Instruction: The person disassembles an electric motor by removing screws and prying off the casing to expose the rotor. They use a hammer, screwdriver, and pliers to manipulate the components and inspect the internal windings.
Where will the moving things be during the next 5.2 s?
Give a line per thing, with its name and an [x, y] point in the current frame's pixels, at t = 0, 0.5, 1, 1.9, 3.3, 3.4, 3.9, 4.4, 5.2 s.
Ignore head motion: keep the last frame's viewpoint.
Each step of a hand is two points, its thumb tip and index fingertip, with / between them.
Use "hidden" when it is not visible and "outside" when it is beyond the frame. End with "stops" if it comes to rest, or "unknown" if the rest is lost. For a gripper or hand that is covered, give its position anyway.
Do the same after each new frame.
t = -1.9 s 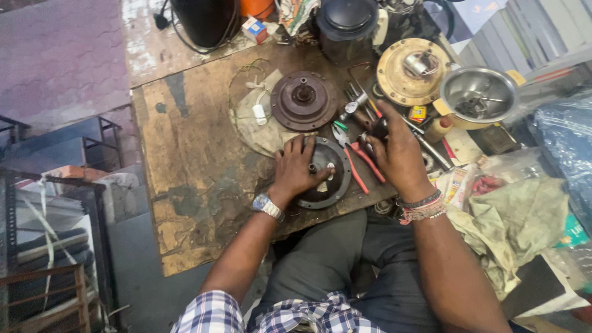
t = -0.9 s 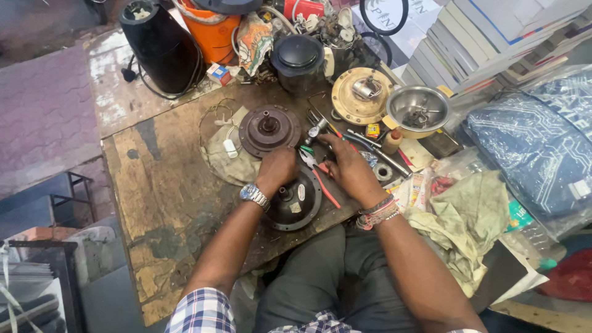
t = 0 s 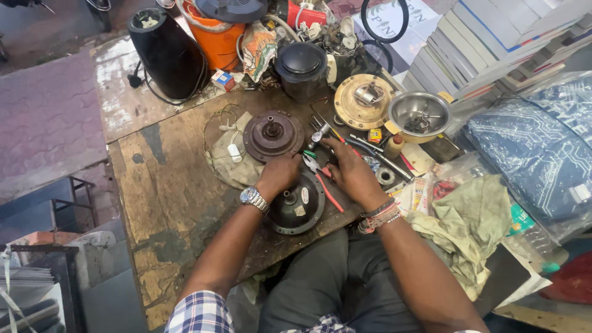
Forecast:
black-handled screwdriver: [325, 155] [324, 154] [327, 158] [328, 160] [335, 155] [336, 153] [331, 158] [333, 164] [326, 164]
left hand: [294, 166]/[294, 164] [280, 171]/[276, 164] [260, 221]/[254, 209] [261, 220]/[255, 217] [297, 190]/[280, 170] [297, 188]/[285, 169] [296, 188]/[288, 171] stops
right hand: [329, 169]/[327, 140] [329, 169]/[327, 140] [325, 168]/[324, 140] [325, 170]/[324, 141] [329, 164]/[336, 134] [328, 159]/[337, 130] [327, 169]/[328, 141] [331, 174]/[325, 154] [338, 150]/[331, 151]

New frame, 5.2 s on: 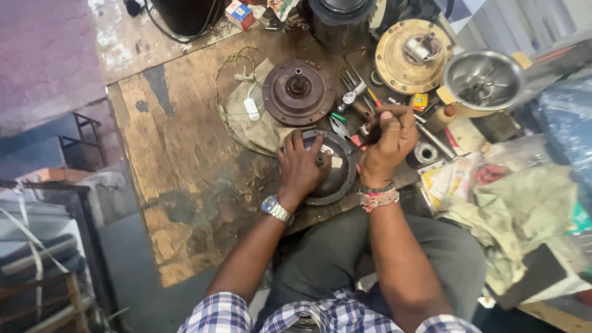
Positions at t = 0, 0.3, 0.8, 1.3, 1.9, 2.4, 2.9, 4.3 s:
black-handled screwdriver: [373, 130] [355, 131] [361, 129] [364, 117] [358, 122] hidden hidden [362, 122]
right hand: [390, 114]/[381, 115] [357, 101]/[351, 114] [379, 102]/[370, 110] [363, 100]/[371, 104] [372, 106]/[361, 106] [333, 107]/[344, 111] [348, 136]/[347, 119] [358, 132]/[358, 95]

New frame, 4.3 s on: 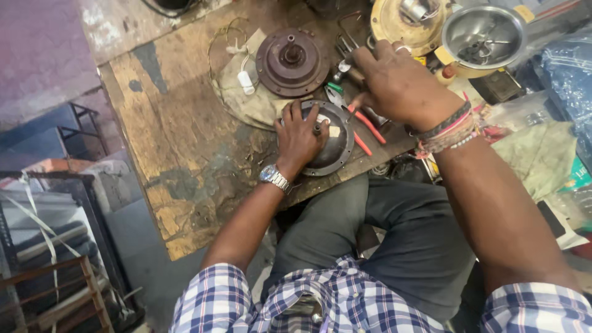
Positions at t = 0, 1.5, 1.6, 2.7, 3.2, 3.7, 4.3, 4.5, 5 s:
black round motor with shaft: [317, 138] [314, 138] [314, 139] [306, 141] stops
black-handled screwdriver: [361, 87] [362, 101] [378, 99] hidden hidden hidden hidden hidden [363, 129]
left hand: [325, 125]/[315, 105] [321, 126]/[311, 105] [321, 126]/[311, 105] [302, 171]/[281, 135] [288, 119]/[298, 114] [238, 160]/[240, 154] [241, 176]/[240, 169] [219, 172]/[218, 174] [273, 159]/[257, 149]
right hand: [357, 98]/[356, 57] [368, 108]/[355, 76] [372, 106]/[377, 84] [340, 129]/[337, 122] [314, 128]/[313, 115] [332, 151]/[329, 141] [341, 151]/[335, 143] [341, 153]/[337, 143] [298, 147]/[299, 129]

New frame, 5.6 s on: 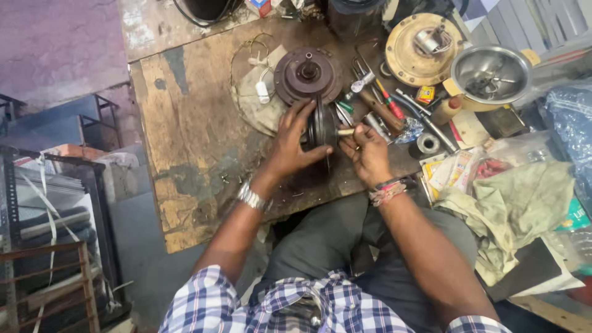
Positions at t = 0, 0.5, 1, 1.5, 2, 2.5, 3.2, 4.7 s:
black round motor with shaft: [321, 131] [325, 123] [327, 124] [329, 124] [328, 123] [330, 125] [325, 126] [312, 122]
ball-peen hammer with wooden handle: [377, 106] [377, 106] [377, 106] [384, 99] [383, 94] [438, 117] [417, 122] [424, 107]
left hand: [332, 149]/[314, 98] [329, 152]/[324, 85] [327, 155]/[324, 86] [327, 155]/[324, 86] [332, 156]/[323, 87] [333, 155]/[320, 85] [329, 159]/[312, 90] [321, 153]/[295, 88]
right hand: [359, 122]/[351, 124] [358, 121]/[359, 119] [360, 118]/[365, 127] [391, 114]/[395, 98] [381, 107]/[390, 95] [432, 129]/[427, 130] [423, 129]/[415, 136] [416, 124]/[406, 137]

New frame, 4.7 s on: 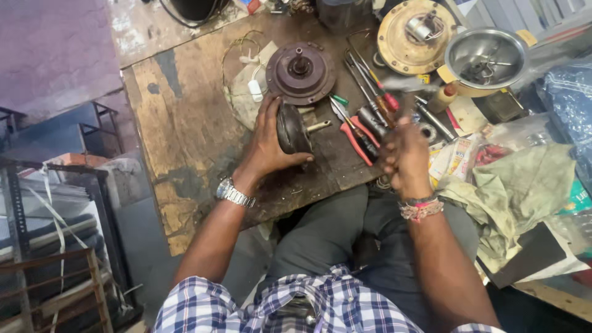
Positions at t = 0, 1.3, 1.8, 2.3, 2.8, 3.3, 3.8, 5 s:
ball-peen hammer with wooden handle: [405, 106] [378, 103] [374, 94] [371, 83] stops
left hand: [308, 160]/[275, 97] [304, 146]/[275, 95] [305, 135]/[277, 93] [311, 137]/[287, 97] [308, 142]/[281, 99] stops
right hand: [400, 123]/[392, 136] [380, 120]/[384, 99] [388, 119]/[386, 110] [396, 119]/[397, 112] [386, 125]/[378, 111] [373, 135]/[364, 119] [356, 155]/[353, 138] [368, 120]/[372, 118]

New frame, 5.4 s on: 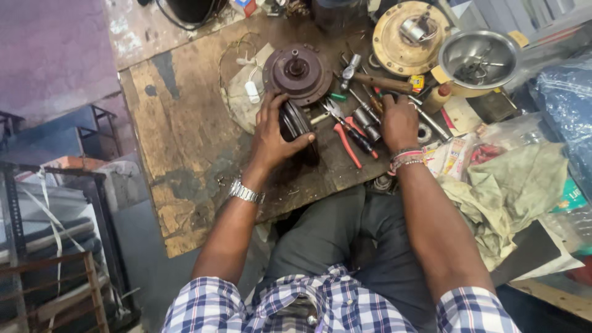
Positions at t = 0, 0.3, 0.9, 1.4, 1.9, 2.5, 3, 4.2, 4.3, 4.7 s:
black round motor with shaft: [297, 128] [296, 126] [300, 128] [299, 127] [297, 128] [291, 131] [293, 158] [320, 144] stops
red, green and yellow screwdriver: [379, 93] [396, 106] [403, 201] [389, 194] [381, 195] [375, 194] [384, 205] [404, 172] [421, 160] [405, 152]
left hand: [311, 138]/[283, 96] [311, 134]/[284, 92] [314, 132]/[286, 91] [313, 133]/[285, 91] [311, 136]/[280, 96] [307, 142]/[272, 105] [304, 183]/[258, 161] [322, 131]/[302, 115] [321, 134]/[303, 117] [323, 136]/[300, 122]
right hand: [386, 109]/[385, 102] [391, 113]/[399, 100] [413, 209]/[459, 217] [400, 207]/[440, 211] [390, 215]/[403, 201] [389, 215]/[389, 195] [392, 216]/[385, 199] [384, 164]/[386, 166] [392, 157]/[396, 159] [378, 155]/[380, 156]

